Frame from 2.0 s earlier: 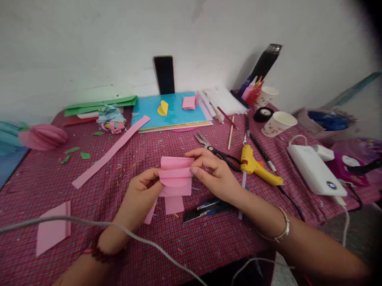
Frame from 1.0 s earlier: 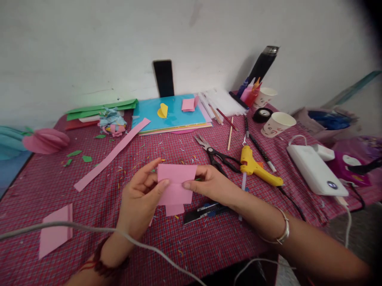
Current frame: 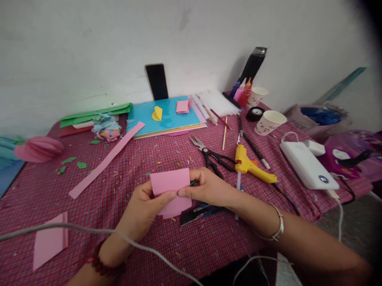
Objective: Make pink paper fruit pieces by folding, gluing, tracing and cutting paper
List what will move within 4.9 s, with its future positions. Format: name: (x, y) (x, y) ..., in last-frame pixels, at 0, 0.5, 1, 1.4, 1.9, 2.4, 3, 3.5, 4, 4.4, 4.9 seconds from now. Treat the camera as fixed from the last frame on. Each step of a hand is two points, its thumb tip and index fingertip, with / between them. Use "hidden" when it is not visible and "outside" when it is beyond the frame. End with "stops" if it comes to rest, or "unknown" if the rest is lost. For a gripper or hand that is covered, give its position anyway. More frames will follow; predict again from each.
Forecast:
folded pink paper stack: (171, 189) (167, 186) (162, 184) (167, 186) (164, 184) (160, 203) (176, 198) (172, 204) (171, 189) (169, 192) (170, 193)
green paper leaf: (194, 184) (189, 179) (182, 176) (184, 176) (187, 176) (181, 188) (190, 174) (181, 179) (180, 178) (178, 183) (179, 185)
left hand: (174, 193)/(174, 182) (171, 186)/(172, 179) (167, 182)/(166, 177) (173, 188)/(168, 176) (166, 179)/(166, 172) (164, 198)/(169, 199) (170, 206)/(180, 178) (174, 191)/(176, 191) (174, 191)/(178, 192) (172, 194)/(176, 202) (174, 195)/(177, 207)
right hand: (177, 195)/(173, 192) (179, 193)/(177, 185) (179, 181)/(180, 181) (176, 191)/(183, 189) (180, 182)/(183, 184) (180, 190)/(180, 187) (184, 181)/(181, 177) (182, 184)/(177, 182) (182, 183)/(183, 187) (180, 188)/(181, 192) (181, 188)/(182, 195)

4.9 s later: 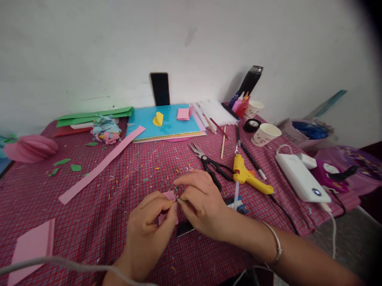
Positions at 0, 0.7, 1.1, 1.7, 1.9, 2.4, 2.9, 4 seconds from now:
folded pink paper stack: (169, 202) (163, 191) (170, 197) (167, 195) (172, 200) (171, 208) (172, 210) (174, 210)
green paper leaf: (180, 193) (181, 192) (183, 198) (184, 211) (184, 212) (187, 213) (187, 214) (189, 216)
left hand: (174, 203)/(176, 217) (164, 207)/(175, 202) (163, 206)/(176, 201) (169, 212)/(177, 211) (169, 207)/(177, 208) (176, 205)/(180, 210) (176, 207)/(182, 210) (177, 207)/(182, 217)
right hand: (181, 197)/(182, 204) (190, 197)/(180, 193) (182, 201)/(178, 206) (183, 200)/(184, 209) (183, 201)/(186, 207) (183, 201)/(186, 206) (183, 204)/(185, 206) (182, 204)/(184, 206)

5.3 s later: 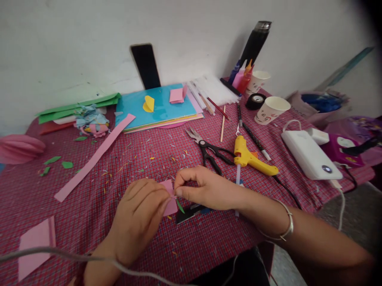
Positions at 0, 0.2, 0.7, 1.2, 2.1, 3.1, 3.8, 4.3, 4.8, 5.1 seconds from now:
folded pink paper stack: (168, 199) (174, 214) (167, 205) (164, 208) (161, 199) (165, 197) (160, 180) (164, 185) stops
green paper leaf: (180, 207) (180, 196) (169, 180) (171, 172) (175, 159) stops
left hand: (165, 197)/(171, 199) (177, 198)/(176, 210) (168, 190)/(172, 194) (167, 193)/(167, 207) (162, 184)/(166, 187) (154, 182)/(163, 189) (155, 181)/(154, 173) (162, 184)/(162, 183) (170, 201)/(161, 183) (148, 184)/(162, 185)
right hand: (174, 192)/(180, 197) (175, 188)/(180, 194) (186, 157)/(170, 156) (166, 186)/(174, 189) (180, 153)/(170, 155) (167, 190)/(168, 188) (167, 178)/(171, 174) (164, 191)/(171, 185) (173, 177)/(167, 163) (169, 178)/(167, 185)

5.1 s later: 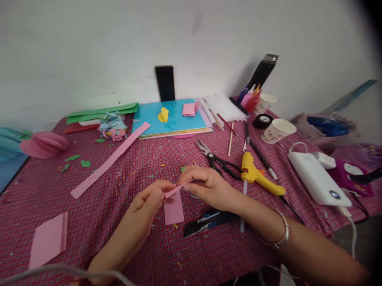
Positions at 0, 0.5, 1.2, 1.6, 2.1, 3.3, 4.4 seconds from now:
folded pink paper stack: (175, 190) (175, 194) (176, 204) (175, 201) (175, 197) (167, 182) (168, 187)
left hand: (163, 189)/(175, 192) (169, 195)/(173, 200) (174, 205)/(178, 215) (171, 211)/(178, 213) (170, 201)/(165, 201) (175, 201)/(177, 202) (171, 202)/(172, 216)
right hand: (182, 186)/(180, 192) (185, 188)/(179, 193) (185, 195)/(179, 203) (184, 193)/(180, 198) (185, 188)/(178, 175) (181, 194)/(183, 201) (181, 203)/(184, 209)

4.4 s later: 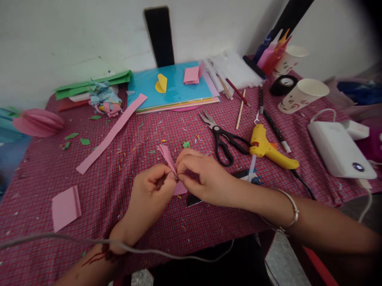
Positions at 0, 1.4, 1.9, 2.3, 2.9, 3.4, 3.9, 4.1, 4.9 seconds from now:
folded pink paper stack: (168, 160) (168, 161) (174, 160) (172, 160) (174, 157) (169, 150) (185, 160) (179, 171) (120, 263)
left hand: (173, 175)/(174, 188) (174, 169)/(174, 178) (179, 167)/(177, 181) (177, 171)/(172, 172) (174, 176)/(172, 180) (168, 161)/(166, 169) (182, 183)/(170, 196) (174, 174)/(172, 176) (107, 212)/(140, 238)
right hand: (183, 176)/(185, 181) (179, 170)/(184, 175) (184, 166)/(187, 170) (182, 171)/(180, 171) (178, 172)/(174, 173) (185, 162)/(174, 155) (177, 180)/(182, 188) (178, 198)/(186, 197) unknown

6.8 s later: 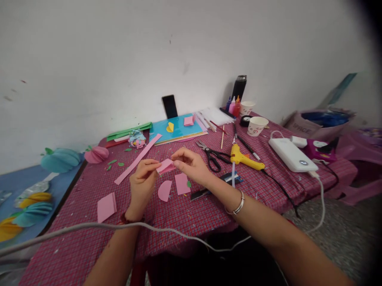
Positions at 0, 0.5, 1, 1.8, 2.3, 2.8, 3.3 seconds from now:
folded pink paper stack: (166, 166) (165, 167) (165, 169) (168, 170) (175, 164) (163, 163) (159, 164)
left hand: (159, 169)/(162, 166) (161, 171)/(163, 167) (164, 171)/(165, 168) (163, 167)/(168, 176) (178, 179)/(165, 156) (160, 166)/(163, 164) (163, 166)/(163, 164)
right hand: (173, 163)/(173, 160) (172, 167)/(172, 163) (170, 171)/(170, 164) (170, 176)/(165, 157) (174, 167)/(174, 151) (171, 171)/(170, 155) (172, 165)/(172, 152)

